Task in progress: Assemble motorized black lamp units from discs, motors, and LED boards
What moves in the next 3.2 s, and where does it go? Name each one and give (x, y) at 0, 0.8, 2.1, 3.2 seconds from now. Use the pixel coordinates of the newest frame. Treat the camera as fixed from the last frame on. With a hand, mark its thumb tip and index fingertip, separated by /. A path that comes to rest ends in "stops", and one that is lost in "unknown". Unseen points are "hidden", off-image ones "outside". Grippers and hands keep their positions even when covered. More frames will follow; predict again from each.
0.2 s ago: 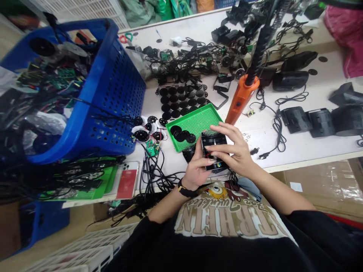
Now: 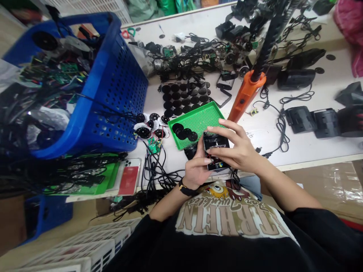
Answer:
black lamp housing half with motor and wiring: (217, 150) (217, 151) (207, 145) (206, 145)
left hand: (210, 160)/(209, 133) (210, 159)/(210, 133) (207, 155)/(196, 127) (206, 154)/(195, 128)
right hand: (215, 153)/(208, 154) (218, 153)/(217, 158) (227, 161)/(227, 150) (210, 160)/(218, 135)

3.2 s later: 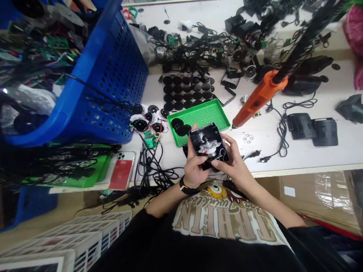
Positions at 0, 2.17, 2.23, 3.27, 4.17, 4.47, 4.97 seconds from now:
black lamp housing half with motor and wiring: (209, 145) (216, 145) (217, 146) (214, 151) (215, 152) (209, 151) (206, 146)
black curved housing cover: (301, 126) hidden (266, 142) (213, 148) (215, 148) (214, 146) (216, 141)
left hand: (209, 154)/(198, 126) (218, 156)/(202, 128) (219, 157)/(202, 128) (218, 163)/(197, 133) (213, 165)/(198, 131) (213, 148)/(201, 131) (210, 139)/(204, 129)

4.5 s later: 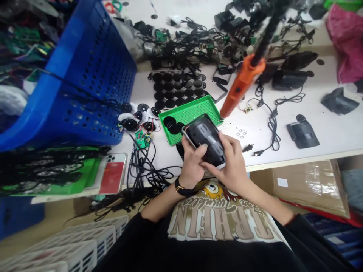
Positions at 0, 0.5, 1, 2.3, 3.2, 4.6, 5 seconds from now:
black lamp housing half with motor and wiring: (201, 147) (199, 142) (199, 143) (198, 147) (218, 158) (201, 146) (202, 147)
black curved housing cover: (205, 141) (202, 137) (202, 139) (201, 144) (218, 154) (203, 142) (205, 143)
left hand: (205, 143)/(193, 128) (202, 135)/(196, 126) (206, 141)/(203, 132) (205, 148)/(198, 138) (227, 166)/(217, 142) (204, 139)/(202, 138) (207, 147)/(202, 137)
right hand: (204, 161)/(220, 131) (221, 156)/(223, 153) (223, 153)/(221, 155) (211, 167)/(221, 142) (223, 152)/(218, 137) (220, 154)/(218, 157) (216, 153)/(211, 142)

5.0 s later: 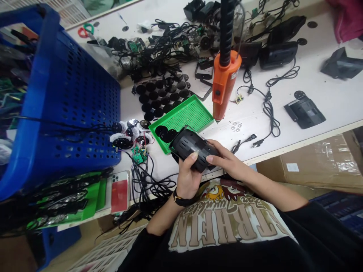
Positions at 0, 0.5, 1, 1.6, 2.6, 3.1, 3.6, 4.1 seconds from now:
black lamp housing half with motor and wiring: (192, 153) (189, 145) (190, 146) (196, 156) (205, 151) (206, 152) (184, 142) (185, 148)
black curved housing cover: (194, 148) (191, 141) (192, 142) (198, 151) (204, 146) (206, 148) (185, 137) (186, 142)
left hand: (196, 152)/(192, 142) (184, 135)/(188, 132) (186, 138)/(189, 134) (203, 155)/(195, 139) (220, 162)/(204, 138) (208, 156)/(204, 141) (175, 142)/(183, 134) (173, 145)/(187, 135)
right hand: (205, 157)/(202, 145) (212, 148)/(213, 145) (210, 149)/(209, 149) (208, 158)/(199, 137) (224, 136)/(218, 131) (218, 134)/(213, 127) (221, 171)/(216, 158) (236, 156)/(230, 155)

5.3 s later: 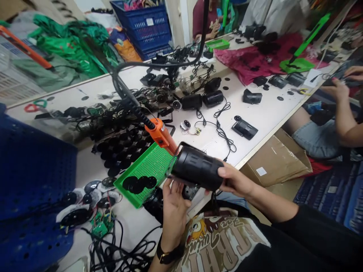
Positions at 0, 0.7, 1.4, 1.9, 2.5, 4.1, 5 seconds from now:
black lamp housing half with motor and wiring: (196, 172) (238, 129) (253, 114) stops
black curved housing cover: (197, 167) (239, 125) (253, 111) (251, 113) stops
black housing half with clear lens: (192, 100) (192, 100) (192, 100) (192, 100) (192, 100) hidden (188, 203)
black housing half with power cord: (192, 104) (192, 104) (192, 104) (192, 104) (192, 104) hidden (175, 251)
left hand: (189, 199)/(174, 174) (169, 206)/(169, 190) (175, 194)/(176, 186) (167, 198)/(168, 191) (160, 195)/(162, 189) (157, 216)/(157, 207) (197, 236)/(184, 194)

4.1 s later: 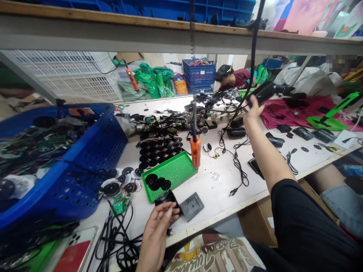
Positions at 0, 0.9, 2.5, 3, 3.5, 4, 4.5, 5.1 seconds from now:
black housing half with clear lens: hidden (189, 217) (167, 206) (164, 206) (165, 208) (190, 190) (178, 199) (172, 201)
black housing half with power cord: hidden (181, 234) (205, 181) (201, 184) (201, 184) (201, 184) hidden hidden
motor with black disc and LED board: (208, 147) (208, 147) (208, 147) (211, 149) (211, 147) (215, 182) (193, 188) (185, 190)
left hand: (170, 210)/(169, 205) (198, 238)/(196, 200) (168, 205)/(170, 196) (156, 198)/(169, 190) (158, 198)/(169, 191) (192, 186)/(192, 178) (188, 194)/(189, 187) (182, 195)/(186, 191)

